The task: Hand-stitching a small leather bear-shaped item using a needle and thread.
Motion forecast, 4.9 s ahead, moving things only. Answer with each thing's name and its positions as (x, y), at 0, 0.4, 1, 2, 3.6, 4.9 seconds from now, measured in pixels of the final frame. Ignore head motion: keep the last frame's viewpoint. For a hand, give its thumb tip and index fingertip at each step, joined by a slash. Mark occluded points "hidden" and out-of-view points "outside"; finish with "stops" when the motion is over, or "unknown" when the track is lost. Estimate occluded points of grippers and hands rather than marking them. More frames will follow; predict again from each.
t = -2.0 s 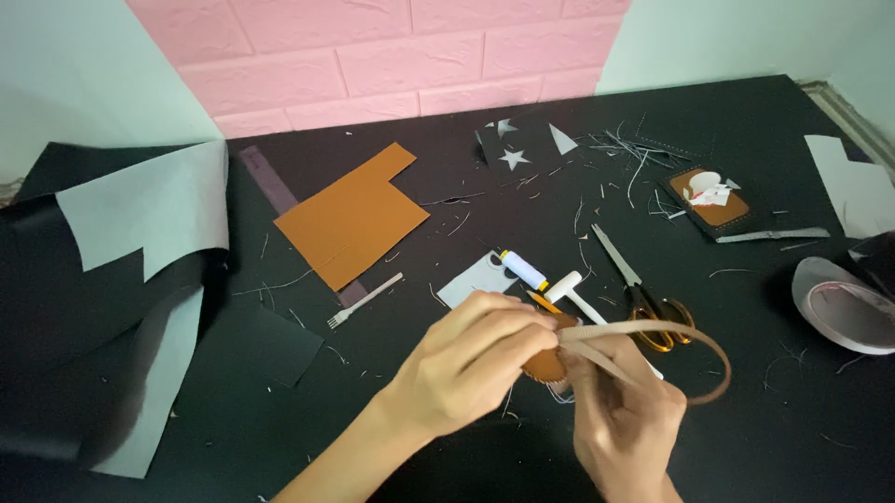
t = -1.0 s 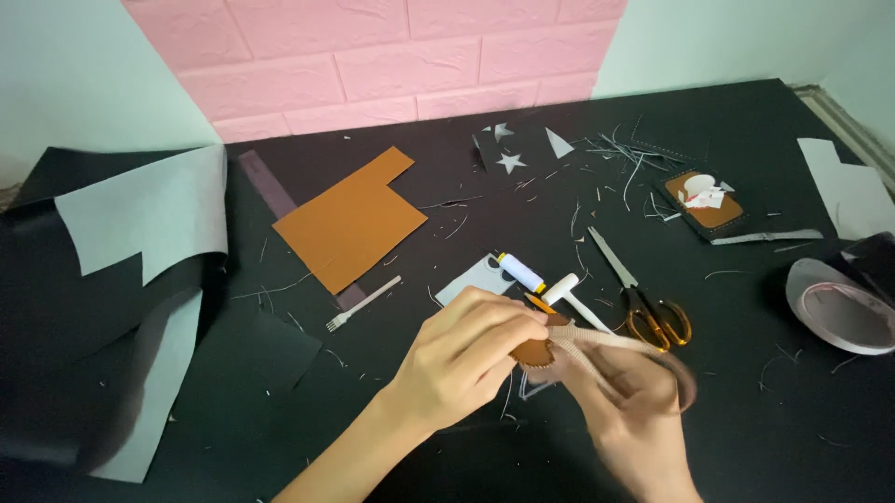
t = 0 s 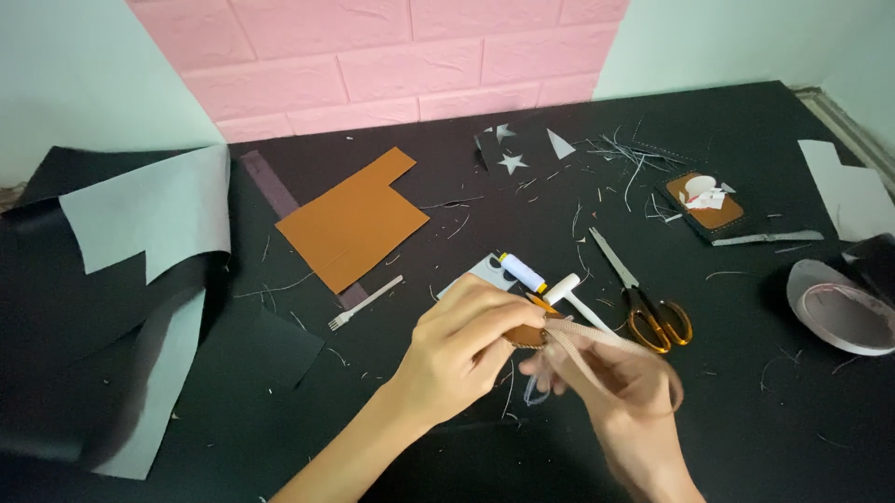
brown leather bear with loop strap: (527, 334) (534, 345) (511, 347) (494, 345) (503, 353) (479, 342)
sewing needle with white thread: (537, 366) (532, 373) (530, 312) (506, 327) (507, 328) (712, 151)
left hand: (512, 313)/(537, 320) (517, 324)/(543, 330) (508, 335)/(518, 341) (492, 337)/(491, 344) (504, 345)/(509, 345) (493, 330)/(485, 337)
right hand: (551, 347)/(534, 329) (540, 350)/(524, 345) (562, 336)/(542, 308) (504, 348)/(502, 331) (513, 324)/(502, 328) (745, 139)/(752, 144)

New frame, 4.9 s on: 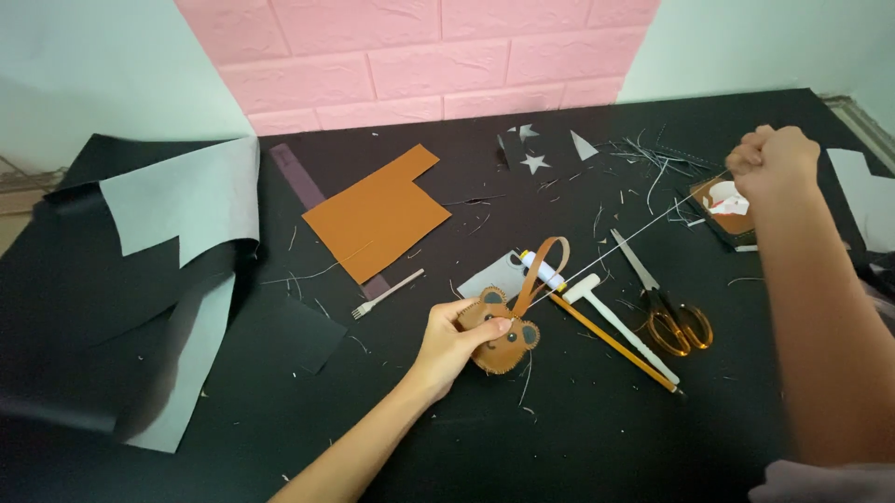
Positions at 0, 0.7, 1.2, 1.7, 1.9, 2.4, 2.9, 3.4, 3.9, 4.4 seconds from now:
brown leather bear with loop strap: (496, 335) (495, 333) (491, 334) (497, 328) (507, 346) (504, 336) (487, 334) (523, 345) (540, 361) (546, 366)
sewing needle with white thread: (736, 156) (694, 131) (698, 127) (796, 118) (806, 118) (719, 200) (627, 288) (561, 357) (581, 366) (573, 362)
left hand: (511, 324)/(503, 330) (506, 320)/(510, 312) (500, 320)/(504, 316) (509, 331)/(511, 324) (514, 380)/(523, 342) (513, 353)/(511, 345) (515, 348)/(490, 286) (560, 369)/(545, 311) (567, 389)/(550, 337) (576, 394)/(555, 329)
right hand: (770, 145)/(777, 150) (698, 114)/(693, 115) (702, 142)/(703, 128) (802, 106)/(802, 103) (814, 101)/(801, 95) (861, 133)/(860, 131) (650, 260)/(641, 275) (573, 351)/(560, 362) (600, 367)/(591, 364) (598, 374)/(584, 379)

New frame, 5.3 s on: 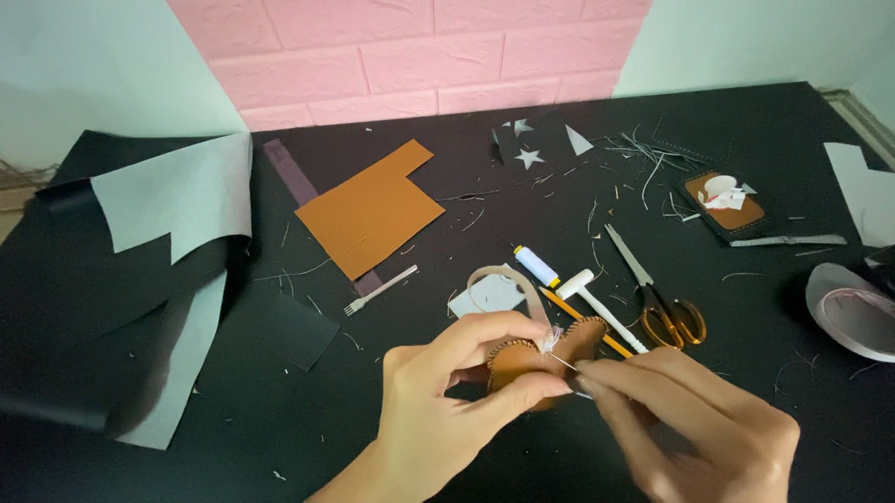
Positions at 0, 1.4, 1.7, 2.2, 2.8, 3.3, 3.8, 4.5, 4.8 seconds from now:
brown leather bear with loop strap: (538, 363) (547, 373) (548, 373) (556, 381) (557, 379) (558, 382) (556, 375) (538, 363) (536, 362)
left hand: (563, 382)/(540, 335) (542, 366)/(541, 339) (533, 357)/(538, 339) (541, 363)/(547, 345) (537, 361)/(545, 344) (542, 359)/(550, 342) (539, 362)/(547, 343) (531, 355)/(527, 330) (530, 353)/(503, 349)
right hand: (587, 371)/(577, 373) (592, 367)/(580, 379) (587, 363)/(578, 376) (585, 363)/(574, 377) (597, 368)/(584, 381) (607, 372)/(585, 389) (592, 371)/(583, 377) (575, 359)/(575, 363) (571, 353)/(569, 360)

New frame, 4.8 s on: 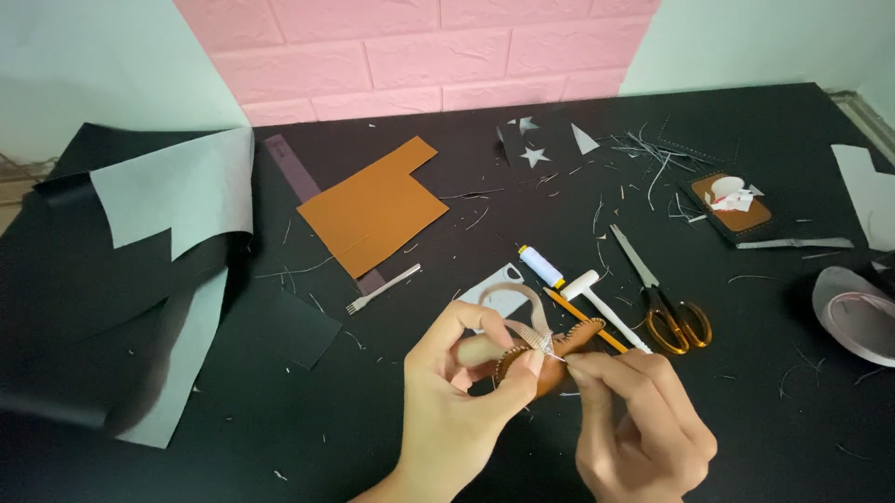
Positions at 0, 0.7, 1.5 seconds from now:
left hand: (537, 355)/(510, 351) (540, 352)/(547, 330) (538, 351)/(543, 321)
right hand: (578, 356)/(576, 363) (585, 352)/(575, 353) (564, 351)/(566, 348)

